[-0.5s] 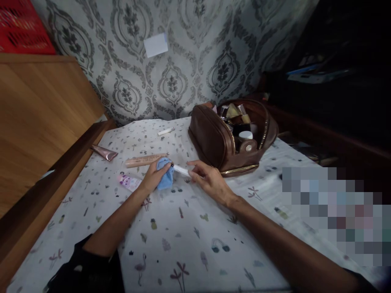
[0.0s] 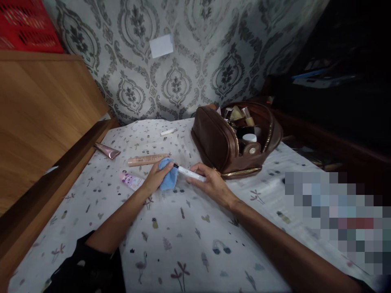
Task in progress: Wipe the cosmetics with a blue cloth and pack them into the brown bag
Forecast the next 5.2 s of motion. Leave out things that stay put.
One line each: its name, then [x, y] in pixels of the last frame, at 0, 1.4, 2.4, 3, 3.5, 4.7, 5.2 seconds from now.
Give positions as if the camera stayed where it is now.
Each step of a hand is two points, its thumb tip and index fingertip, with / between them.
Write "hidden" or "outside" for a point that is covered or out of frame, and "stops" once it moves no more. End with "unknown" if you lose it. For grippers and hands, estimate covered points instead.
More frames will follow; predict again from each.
blue cloth: [169, 176] [173, 183] [172, 182] [173, 182] [172, 183] [181, 183] [180, 188]
white cosmetic tube with black cap: [190, 173] [191, 176] [188, 176] [188, 178] [189, 179] [188, 183] [189, 191]
left hand: [173, 161]/[175, 165] [179, 166]/[176, 173] [178, 167]/[176, 172] [179, 169]/[181, 167] [180, 169]/[178, 171] [191, 178]/[191, 168] [193, 184]/[194, 175]
right hand: [187, 178]/[189, 175] [187, 179]/[187, 179] [185, 179]/[187, 183] [184, 180]/[180, 176] [185, 182]/[183, 177] [192, 169]/[194, 180] [192, 171]/[191, 167]

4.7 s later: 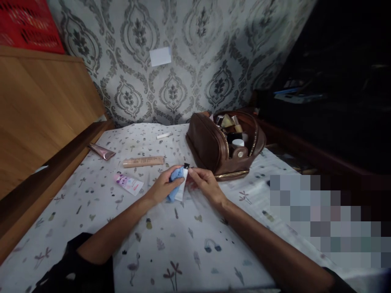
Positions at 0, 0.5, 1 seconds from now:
blue cloth: [175, 183] [175, 187] [168, 185]
white cosmetic tube with black cap: [182, 183] [183, 190] [186, 175]
left hand: [185, 178]/[186, 169] [187, 184]/[188, 176] [179, 179]/[179, 174]
right hand: [187, 169]/[188, 180] [187, 170]/[186, 168] [195, 164]/[198, 166]

